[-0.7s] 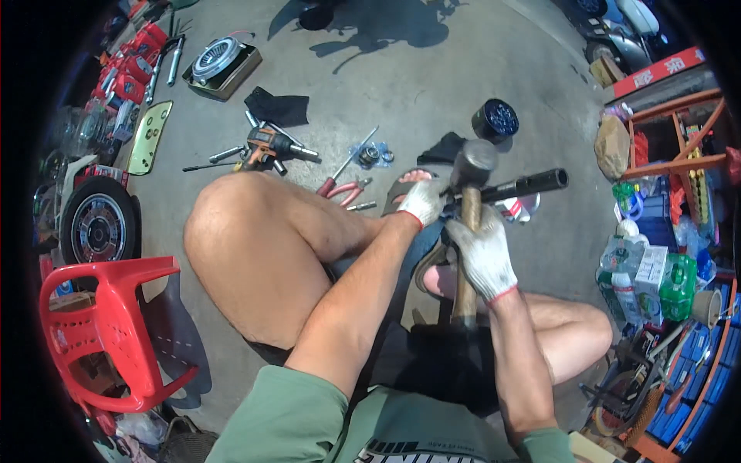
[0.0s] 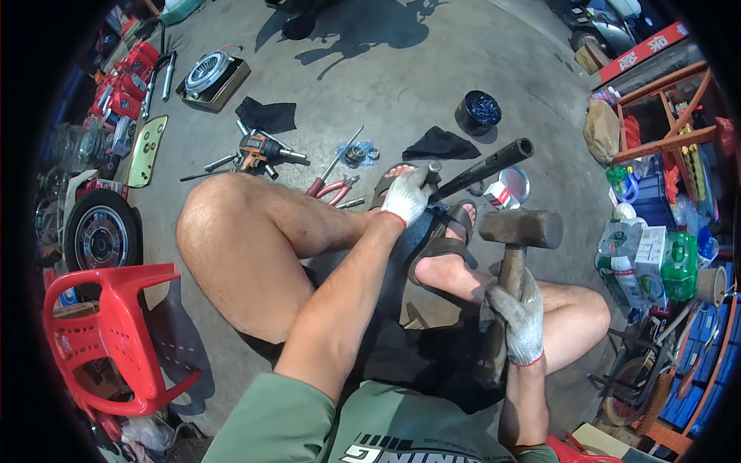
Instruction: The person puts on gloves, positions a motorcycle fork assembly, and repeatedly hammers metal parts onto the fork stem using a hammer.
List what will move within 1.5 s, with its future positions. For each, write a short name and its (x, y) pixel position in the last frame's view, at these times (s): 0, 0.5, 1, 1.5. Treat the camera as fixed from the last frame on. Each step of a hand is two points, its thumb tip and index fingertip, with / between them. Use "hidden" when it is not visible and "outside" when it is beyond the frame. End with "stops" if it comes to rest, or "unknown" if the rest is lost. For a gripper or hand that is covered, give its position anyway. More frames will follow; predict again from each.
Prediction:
wooden-handled sledge hammer: (512, 269) (508, 258) (514, 245) (500, 227)
short dark metal punch: (432, 175) (474, 254) (474, 236) (476, 220)
left hand: (432, 185)/(429, 176) (465, 263)/(477, 247) (472, 242)/(469, 240) (462, 215)/(474, 211)
right hand: (488, 289)/(496, 272) (490, 256)/(497, 252) (498, 241)/(511, 233) (482, 226)/(496, 217)

